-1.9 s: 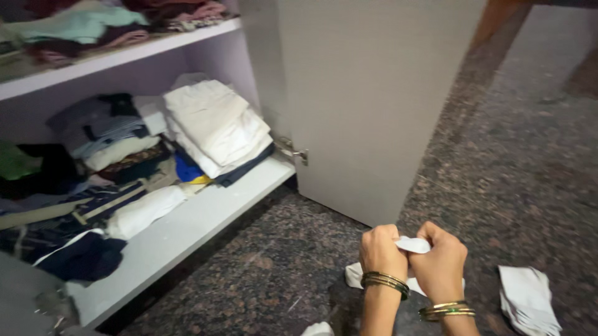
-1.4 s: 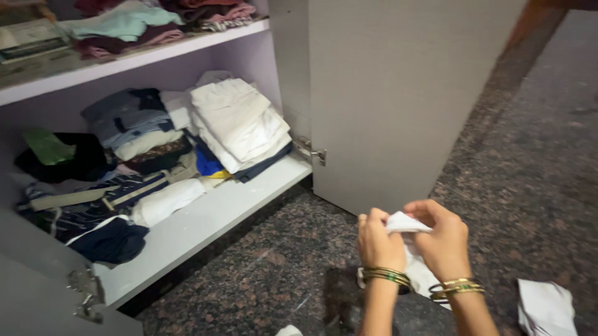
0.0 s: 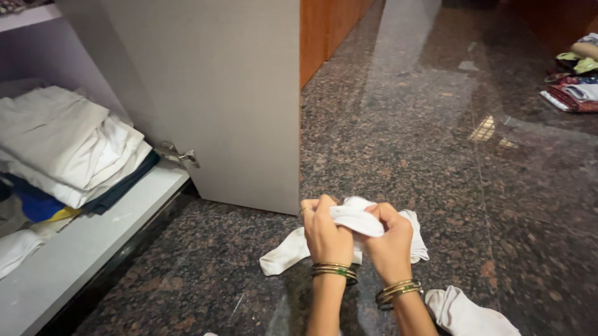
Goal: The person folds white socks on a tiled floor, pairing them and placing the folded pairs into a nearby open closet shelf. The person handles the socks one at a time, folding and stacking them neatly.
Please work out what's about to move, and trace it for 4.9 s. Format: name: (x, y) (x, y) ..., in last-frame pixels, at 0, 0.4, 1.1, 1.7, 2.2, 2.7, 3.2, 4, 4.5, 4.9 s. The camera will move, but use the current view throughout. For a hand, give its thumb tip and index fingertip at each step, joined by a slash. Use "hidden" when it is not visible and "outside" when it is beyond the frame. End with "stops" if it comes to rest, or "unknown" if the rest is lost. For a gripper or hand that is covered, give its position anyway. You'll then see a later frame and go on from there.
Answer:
white sock: (356, 218) (387, 213) (368, 229) (347, 239) (359, 240) (362, 263) (368, 229) (331, 276) (330, 268) (328, 281)
left hand: (343, 212)/(337, 212) (375, 228)/(371, 219) (360, 222)/(359, 227) (336, 229)/(331, 225) (346, 220)/(365, 221) (346, 217)/(350, 224) (340, 228)/(352, 230) (282, 257)/(281, 271) (279, 254)/(281, 251) (276, 269)/(259, 278)
right hand: (357, 219)/(365, 220) (400, 215)/(392, 212) (378, 226)/(383, 224) (366, 235)/(359, 220) (382, 223)/(369, 219) (377, 223)/(363, 227) (400, 218)/(388, 228) (399, 268)/(399, 282) (390, 261)/(378, 262) (381, 273)/(392, 276)

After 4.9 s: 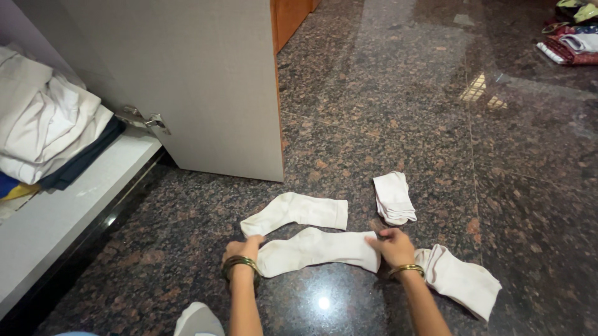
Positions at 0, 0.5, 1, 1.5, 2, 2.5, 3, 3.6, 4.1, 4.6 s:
white sock: (316, 249) (309, 219) (304, 229) (330, 231) (313, 241) (326, 240) (304, 237) (331, 238) (325, 231) (299, 226)
folded pair of white socks: (460, 280) (460, 280) (460, 280) (460, 280) (460, 280) (460, 280) (460, 280) (439, 287) (409, 176) (337, 228)
folded pair of white socks: (394, 197) (394, 197) (394, 197) (394, 197) (394, 197) (394, 197) (394, 197) (394, 197) (390, 204) (334, 201)
left hand: (262, 240)/(245, 250) (252, 215)/(250, 214) (253, 237)/(246, 228) (358, 277)/(343, 233) (364, 285)/(341, 247) (286, 238)/(284, 246) (306, 230)/(314, 236) (326, 233)/(328, 227) (321, 227)/(320, 214) (296, 221)/(297, 211)
right hand: (368, 238)/(379, 240) (362, 214)/(364, 210) (352, 229)/(364, 218) (370, 217)/(376, 218) (316, 241)/(312, 237) (297, 257)/(315, 238) (314, 270)/(304, 250) (428, 289)/(438, 274) (403, 176)/(399, 176) (338, 224)/(346, 217)

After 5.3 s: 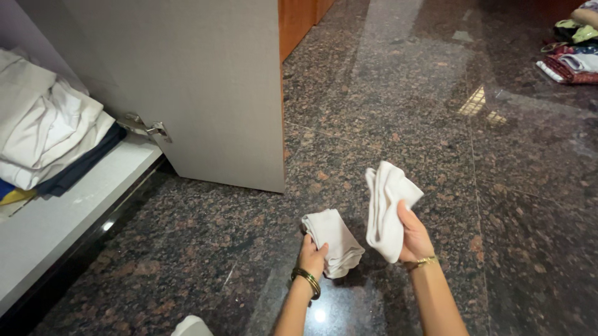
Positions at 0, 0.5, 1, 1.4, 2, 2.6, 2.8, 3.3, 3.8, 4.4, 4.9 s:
white sock: (332, 240) (311, 245) hidden hidden hidden hidden hidden hidden hidden hidden hidden
folded pair of white socks: (389, 209) (332, 242) (311, 234) (192, 209) outside outside outside outside outside stops
light blue balloon: hidden hidden outside outside outside outside outside outside outside outside (328, 180)
left hand: (326, 245)/(320, 233) (310, 248)/(299, 245) (306, 233)/(303, 230) (213, 208)/(195, 206) outside outside outside outside (3, 243)/outside outside (341, 211)/(286, 183)
right hand: (400, 206)/(382, 197) (334, 238)/(347, 233) (323, 229)/(322, 220) (217, 201)/(222, 190) outside outside outside outside (78, 253)/(72, 256) (65, 318)/(74, 320) (334, 133)/(347, 114)

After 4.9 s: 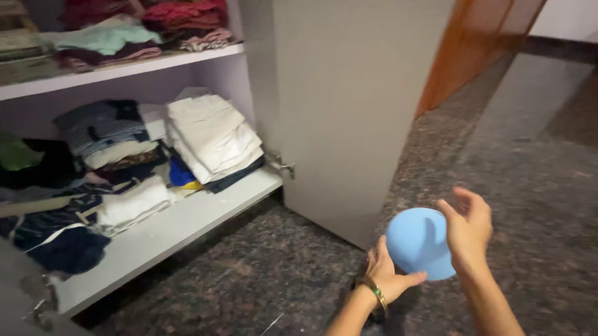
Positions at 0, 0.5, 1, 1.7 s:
wooden cabinet door with gray inside: (350, 107) (317, 75) (258, 81) (245, 93)
wooden cabinet door with gray inside: (17, 299) (17, 299) (17, 299) outside
left hand: (425, 278)/(376, 235) (330, 138)/(313, 148) outside unknown
right hand: (435, 206)/(452, 193) (338, 201)/(342, 195) (196, 161)/(227, 132) (158, 84)/(177, 56)

